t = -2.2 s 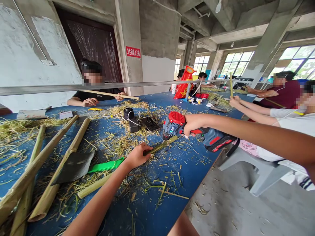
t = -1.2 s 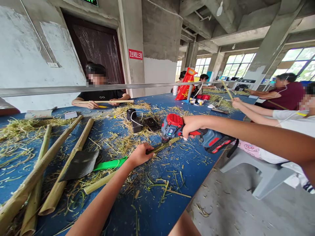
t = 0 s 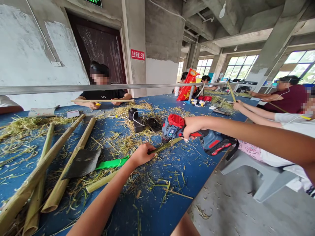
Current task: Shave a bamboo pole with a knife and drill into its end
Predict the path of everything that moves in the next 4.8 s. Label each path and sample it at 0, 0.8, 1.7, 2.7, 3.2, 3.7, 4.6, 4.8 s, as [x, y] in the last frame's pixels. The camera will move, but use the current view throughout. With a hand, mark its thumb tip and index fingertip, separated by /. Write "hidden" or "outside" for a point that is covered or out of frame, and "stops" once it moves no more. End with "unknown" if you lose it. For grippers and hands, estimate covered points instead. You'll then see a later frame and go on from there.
red and blue cordless drill: [197, 134] [197, 133] [191, 128] [212, 127] [212, 133] [219, 134] [229, 131] [229, 131]
green bamboo pole: [136, 163] [135, 162] [136, 164] [136, 160] [147, 157] [147, 157] [160, 137] [155, 121]
green-handled knife: [105, 165] [105, 165] [105, 165] [105, 165] [105, 165] [118, 162] [87, 177] [96, 172]
left hand: [155, 154]/[157, 151] [155, 154]/[156, 151] [154, 155]/[156, 153] [154, 154]/[154, 153] [122, 160]/[129, 151] [113, 164]/[121, 156] [86, 180]/[90, 170] unknown
right hand: [187, 140]/[186, 137] [186, 140]/[184, 137] [180, 135]/[178, 133] [199, 122]/[201, 125] [200, 126]/[206, 130] [199, 128]/[201, 127] [183, 136]/[184, 134] [180, 135]/[182, 135]

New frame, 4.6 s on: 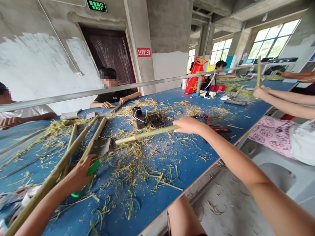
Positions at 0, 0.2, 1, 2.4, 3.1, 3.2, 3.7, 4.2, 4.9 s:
green bamboo pole: [150, 134] [143, 118] [123, 107] [129, 116] [118, 137] [121, 130] [118, 124] [129, 126] [129, 127]
green-handled knife: [94, 167] [101, 163] [128, 146] [129, 138] [66, 128] [77, 134] [122, 144] [105, 117] [101, 116]
right hand: [177, 131]/[178, 129] [171, 131]/[175, 131] [138, 143]/[139, 138] [141, 143]/[144, 140] [139, 158]/[142, 155] [137, 154]/[142, 152] [136, 147]/[141, 148] [141, 144]/[146, 146] [141, 146]/[147, 146]

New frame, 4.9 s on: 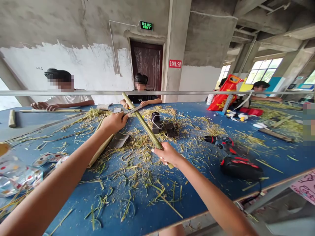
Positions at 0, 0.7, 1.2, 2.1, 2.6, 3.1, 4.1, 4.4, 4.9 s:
green bamboo pole: [148, 129] [147, 129] [143, 138] [142, 129] [147, 124] [138, 137] [149, 129] [150, 128] [146, 132]
green-handled knife: [128, 113] [137, 131] [121, 128] [144, 151] [142, 140] [105, 111] [129, 118] [131, 117] [129, 119]
left hand: [130, 116]/[123, 119] [133, 127]/[126, 129] [125, 131]/[120, 137] [147, 154]/[141, 154] [142, 141]/[136, 145] [111, 113]/[106, 122] [132, 120]/[127, 125] [135, 121]/[129, 125] [134, 121]/[126, 126]
right hand: [154, 151]/[159, 152] [154, 155]/[159, 154] [150, 161]/[154, 157] [153, 155]/[155, 155] [155, 150]/[155, 148] [151, 160]/[153, 158] [157, 151]/[162, 153] [156, 152]/[160, 152] [155, 154]/[158, 155]

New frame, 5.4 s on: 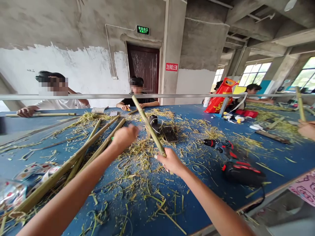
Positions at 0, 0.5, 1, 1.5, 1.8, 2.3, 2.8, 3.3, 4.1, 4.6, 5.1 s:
green bamboo pole: [151, 131] [142, 136] [142, 136] [147, 132] [144, 138] [143, 140] [143, 142] [135, 147] [144, 140] [140, 144] [144, 132]
green-handled knife: [135, 130] [132, 134] [139, 151] [138, 133] [124, 122] [139, 151] [129, 136] [105, 129] [139, 148] [109, 121] [117, 128]
left hand: [137, 128]/[129, 132] [133, 135]/[125, 141] [142, 155]/[134, 156] [137, 136]/[130, 140] [131, 127]/[123, 132] [137, 147]/[131, 150] [130, 140]/[125, 145] [107, 130]/[104, 136] [135, 145]/[130, 149] [115, 126]/[109, 130] unknown
right hand: [155, 156]/[160, 156] [151, 162]/[156, 162] [150, 162]/[155, 161] [154, 159]/[158, 159] [151, 163]/[156, 161] [150, 164]/[155, 162] [149, 166]/[154, 164] [143, 175]/[150, 171] [149, 166]/[154, 165] [149, 170]/[153, 169] [148, 160]/[149, 159]

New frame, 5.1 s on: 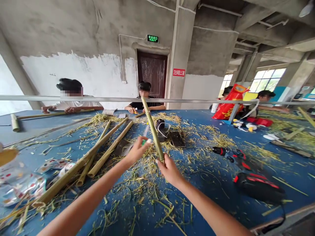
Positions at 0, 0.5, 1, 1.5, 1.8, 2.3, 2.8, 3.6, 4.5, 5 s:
green bamboo pole: [154, 134] [130, 137] [111, 129] [123, 132] [124, 140] [123, 136] [123, 136] [125, 142] [112, 140] [125, 148]
green-handled knife: [129, 129] [139, 137] [136, 133] [137, 130] [130, 147] [129, 148] [131, 145] [124, 156] [126, 145] [140, 125]
right hand: [158, 162]/[158, 161] [138, 144]/[135, 152] [136, 134]/[135, 139] [136, 136]/[136, 135] [128, 151]/[133, 148] [129, 152]/[132, 151] [130, 143]/[137, 144] [121, 158]/[130, 158] [123, 147]/[131, 148] [135, 131]/[141, 137]

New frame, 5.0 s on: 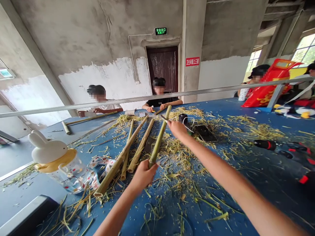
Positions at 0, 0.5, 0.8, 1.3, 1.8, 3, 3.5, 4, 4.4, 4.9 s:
green bamboo pole: [157, 144] [152, 137] [149, 140] [148, 136] [137, 141] [149, 145] [137, 137] [146, 140] [147, 141] [150, 139]
green-handled knife: [167, 121] [153, 156] [157, 130] [151, 154] [144, 136] [158, 122] [140, 152] [154, 125] [151, 139] [152, 154]
left hand: [158, 161]/[152, 167] [154, 160]/[150, 164] [155, 159]/[148, 165] [151, 158]/[147, 164] [148, 157]/[142, 164] [152, 163]/[144, 169] [143, 157]/[138, 163] [149, 161]/[144, 167] stops
right hand: [163, 128]/[168, 133] [150, 163]/[157, 159] [156, 132]/[161, 137] [146, 159]/[155, 155] [146, 132]/[152, 136] [152, 132]/[159, 138] [139, 154]/[147, 149] [152, 128]/[158, 133] [152, 137]/[158, 139] [148, 157]/[155, 154]

